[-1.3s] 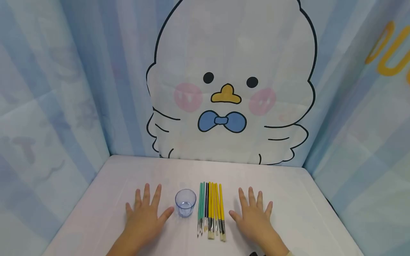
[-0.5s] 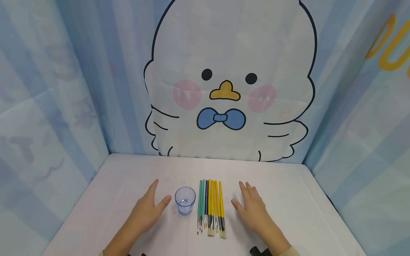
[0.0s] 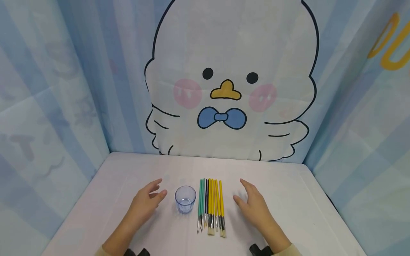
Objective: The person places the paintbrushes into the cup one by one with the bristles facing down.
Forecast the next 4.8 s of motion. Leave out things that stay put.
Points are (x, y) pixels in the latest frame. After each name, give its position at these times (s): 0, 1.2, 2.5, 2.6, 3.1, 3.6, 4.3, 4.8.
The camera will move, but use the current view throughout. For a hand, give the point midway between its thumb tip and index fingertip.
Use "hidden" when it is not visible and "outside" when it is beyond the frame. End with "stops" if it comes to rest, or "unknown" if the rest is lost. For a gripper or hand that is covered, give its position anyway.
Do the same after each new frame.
left hand: (166, 184) (170, 189) (179, 190) stops
right hand: (238, 186) (232, 192) (223, 194) (223, 194) (221, 193) (222, 194) (223, 192) (225, 186)

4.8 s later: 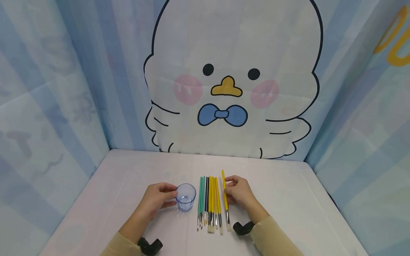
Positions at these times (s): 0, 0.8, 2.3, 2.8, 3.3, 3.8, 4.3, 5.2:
wide yellow paintbrush: (226, 199) (219, 180) (182, 175) (180, 179) stops
right hand: (225, 184) (221, 165) (184, 161) (182, 165) (180, 166) (182, 166) (191, 165) (210, 168)

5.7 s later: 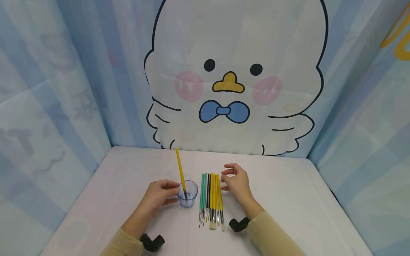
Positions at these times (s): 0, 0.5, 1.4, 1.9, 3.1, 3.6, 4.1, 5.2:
medium yellow paintbrush: (220, 201) (220, 201) (220, 201) (221, 202) (224, 201) (223, 197) (219, 189) (208, 175)
right hand: (224, 169) (225, 179) (220, 185) (222, 186) (222, 184) (221, 181) (219, 172) (210, 159)

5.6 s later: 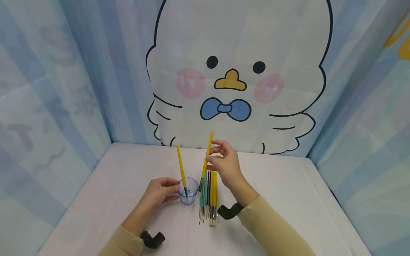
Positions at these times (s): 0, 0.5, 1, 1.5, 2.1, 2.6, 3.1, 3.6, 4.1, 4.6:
medium yellow paintbrush: (206, 164) (199, 162) (193, 166) (190, 171) (185, 173) stops
right hand: (209, 148) (203, 146) (195, 151) (192, 155) (186, 159) (190, 159) (197, 161) (204, 164) (212, 167) (217, 173)

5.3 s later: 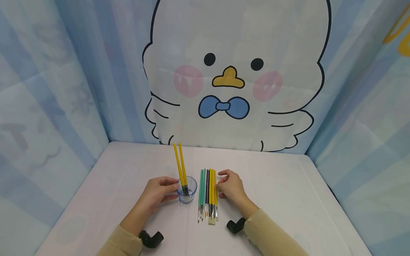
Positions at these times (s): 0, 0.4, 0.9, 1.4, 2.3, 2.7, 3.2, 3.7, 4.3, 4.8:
thin yellow paintbrush: (216, 195) (216, 195) (216, 195) (218, 194) (220, 192) (221, 189) (221, 177) (216, 172) (206, 165) (197, 165)
right hand: (218, 180) (217, 181) (218, 182) (219, 182) (219, 179) (220, 175) (222, 164) (217, 159) (209, 153) (201, 151)

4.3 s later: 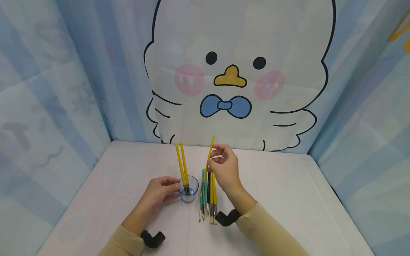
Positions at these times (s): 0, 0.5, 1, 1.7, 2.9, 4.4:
thin yellow paintbrush: (208, 165) (199, 164) (196, 165) (192, 171) (188, 173) (188, 173)
right hand: (211, 152) (203, 151) (200, 152) (194, 158) (196, 161) (212, 167)

